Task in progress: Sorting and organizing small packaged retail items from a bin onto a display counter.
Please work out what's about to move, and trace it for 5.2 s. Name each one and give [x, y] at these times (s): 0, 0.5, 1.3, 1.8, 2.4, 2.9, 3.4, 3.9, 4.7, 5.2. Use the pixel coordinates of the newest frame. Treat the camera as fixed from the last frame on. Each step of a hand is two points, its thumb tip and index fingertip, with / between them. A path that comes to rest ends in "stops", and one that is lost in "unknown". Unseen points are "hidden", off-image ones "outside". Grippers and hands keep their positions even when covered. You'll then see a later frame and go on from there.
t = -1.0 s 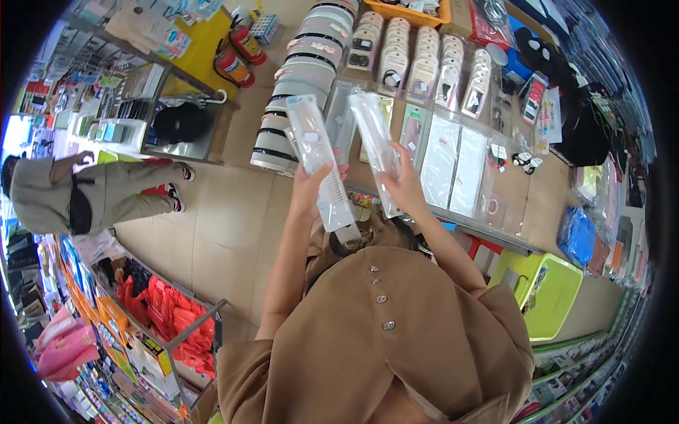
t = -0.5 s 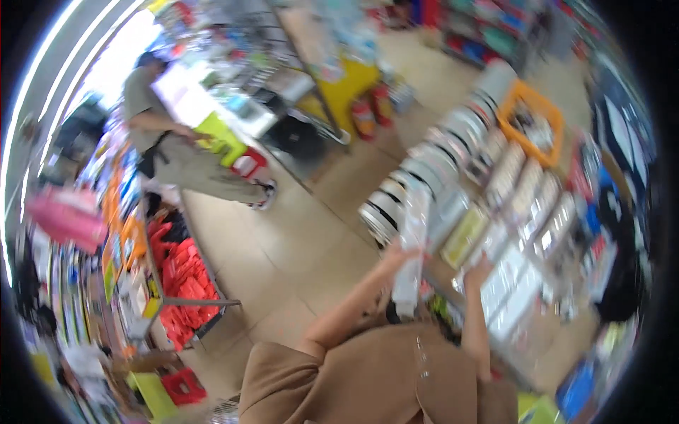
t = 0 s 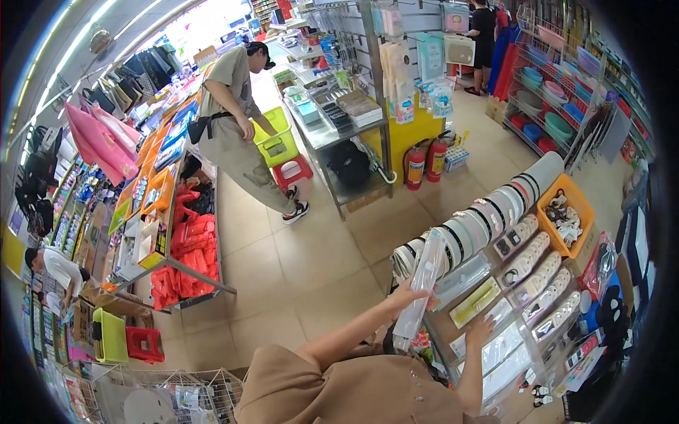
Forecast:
clear-wrapped pale comb packet with price sticker: [419, 289] [425, 293] [441, 299] [451, 305] [460, 308] [483, 327] [485, 327] [492, 321] hidden hidden
black comb on orange card: hidden hidden [435, 280] [433, 295] [439, 297] [433, 299] [430, 297] [439, 299] [483, 331] [483, 331]
black comb on white card: hidden hidden hidden hidden [429, 287] [418, 295] [414, 295] [420, 305] stops
left hand: [429, 293]/[432, 280] [431, 288]/[439, 285] [440, 300]/[440, 294] [436, 308]/[435, 304] [440, 309]/[442, 304] [432, 302]/[438, 295] [431, 298]/[436, 293] [434, 296]/[440, 297] [433, 300]/[442, 291] [430, 297]/[438, 290]
right hand: [471, 327]/[482, 317] [470, 314]/[480, 304] [437, 318]/[451, 309] [445, 323]/[456, 315] [447, 327]/[462, 320] [478, 331]/[490, 321] [475, 327]/[477, 322] [449, 312]/[455, 310] [485, 329]/[497, 320] [480, 329]/[479, 321]

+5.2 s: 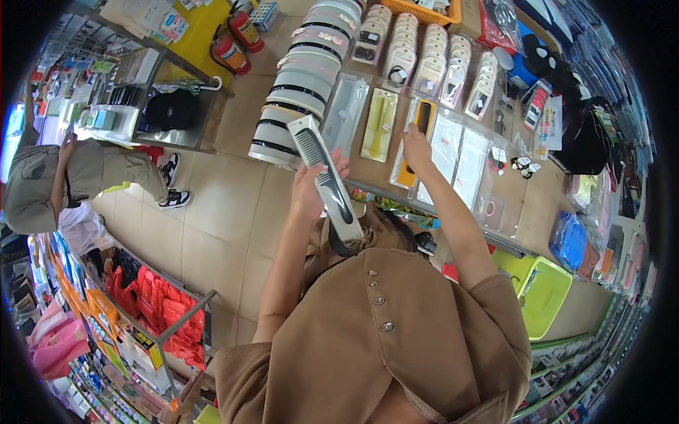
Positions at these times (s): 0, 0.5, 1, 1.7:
black comb on white card: [326, 178] [344, 169] [413, 143] [409, 141]
left hand: [322, 166]/[326, 150] [340, 155]/[347, 142] [401, 159]/[403, 141] [406, 159]/[406, 137]
right hand: [409, 143]/[402, 136] [358, 180]/[364, 162] [415, 171]/[421, 157] [419, 205]/[424, 195]

